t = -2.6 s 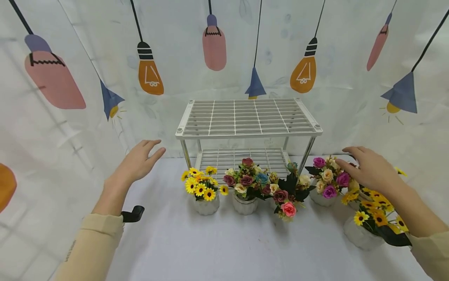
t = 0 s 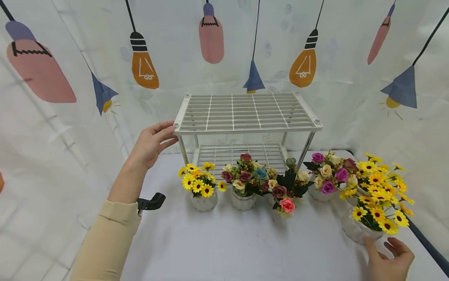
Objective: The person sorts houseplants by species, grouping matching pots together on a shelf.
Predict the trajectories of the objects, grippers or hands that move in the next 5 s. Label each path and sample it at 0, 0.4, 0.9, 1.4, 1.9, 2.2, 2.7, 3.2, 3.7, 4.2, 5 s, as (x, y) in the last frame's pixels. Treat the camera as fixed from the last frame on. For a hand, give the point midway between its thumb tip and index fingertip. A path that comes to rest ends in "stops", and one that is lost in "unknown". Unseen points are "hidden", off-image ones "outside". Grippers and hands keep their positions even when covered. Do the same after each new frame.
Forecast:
white ribbed pot of yellow sunflowers: (371, 215) (371, 215) (372, 216) (370, 212) (361, 197) (353, 183) (343, 149) (305, 115) (271, 94) (234, 81) (208, 78)
right hand: (379, 241) (370, 230) (365, 231) (362, 228) (354, 212) (344, 197) (333, 167) (296, 136) (264, 115) (229, 101) (202, 94)

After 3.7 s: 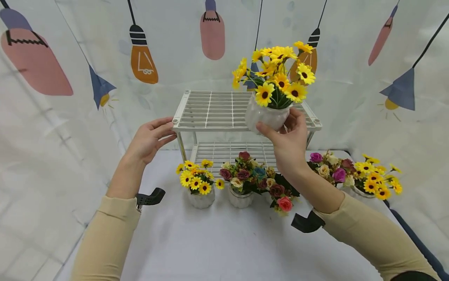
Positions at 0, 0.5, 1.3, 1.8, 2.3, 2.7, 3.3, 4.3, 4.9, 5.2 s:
white ribbed pot of yellow sunflowers: (272, 92) (235, 78) (209, 75) (204, 75) stops
right hand: (265, 114) (229, 98) (202, 91) (200, 91) (202, 96) (215, 105) (255, 120) (335, 174) (391, 198) (383, 201)

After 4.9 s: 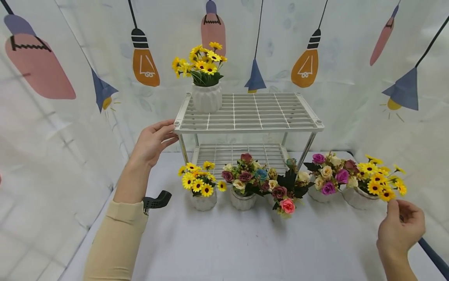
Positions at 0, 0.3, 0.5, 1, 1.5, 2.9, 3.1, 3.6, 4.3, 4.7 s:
brown-rimmed white pot of yellow sunflowers: (371, 185) (371, 185) (371, 185) (372, 186) (373, 186) (396, 170) (397, 162) (395, 136) (364, 96) (328, 88)
right hand: (395, 199) (387, 203) (379, 203) (367, 196) (363, 190) (383, 178) (387, 170) (376, 146) (348, 110) (315, 102)

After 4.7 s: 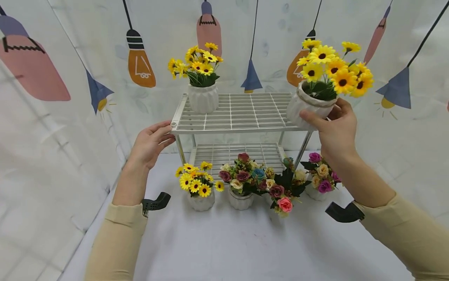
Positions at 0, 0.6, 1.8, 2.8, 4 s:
brown-rimmed white pot of yellow sunflowers: (323, 87) (280, 80) (246, 80) stops
right hand: (311, 101) (269, 93) (237, 89) (249, 89) (325, 136)

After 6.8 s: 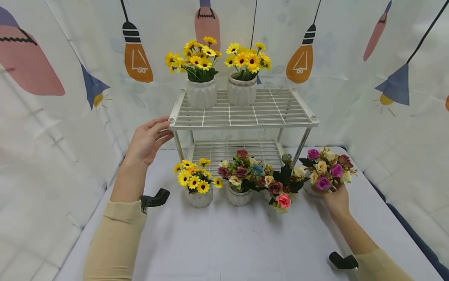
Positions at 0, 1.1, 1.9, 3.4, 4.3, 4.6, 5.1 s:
white pot of purple and cream roses: (323, 172) (343, 161) (375, 122) (301, 73) (286, 72) stops
right hand: (320, 182) (336, 172) (360, 135) (292, 85) (280, 82) (288, 85) (303, 107)

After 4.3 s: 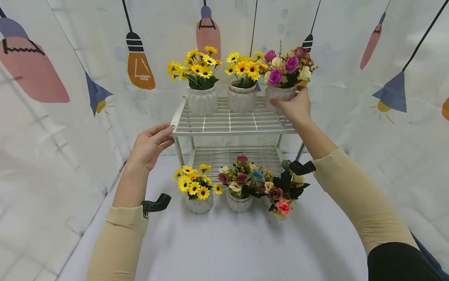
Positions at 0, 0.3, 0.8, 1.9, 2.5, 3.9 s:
pot of coral and burgundy roses with dark leaves: (283, 192) (283, 192) (283, 192) (283, 192) (282, 192) (291, 185)
right hand: (278, 89) (286, 92) (302, 114) (301, 185) (284, 194) (288, 188)

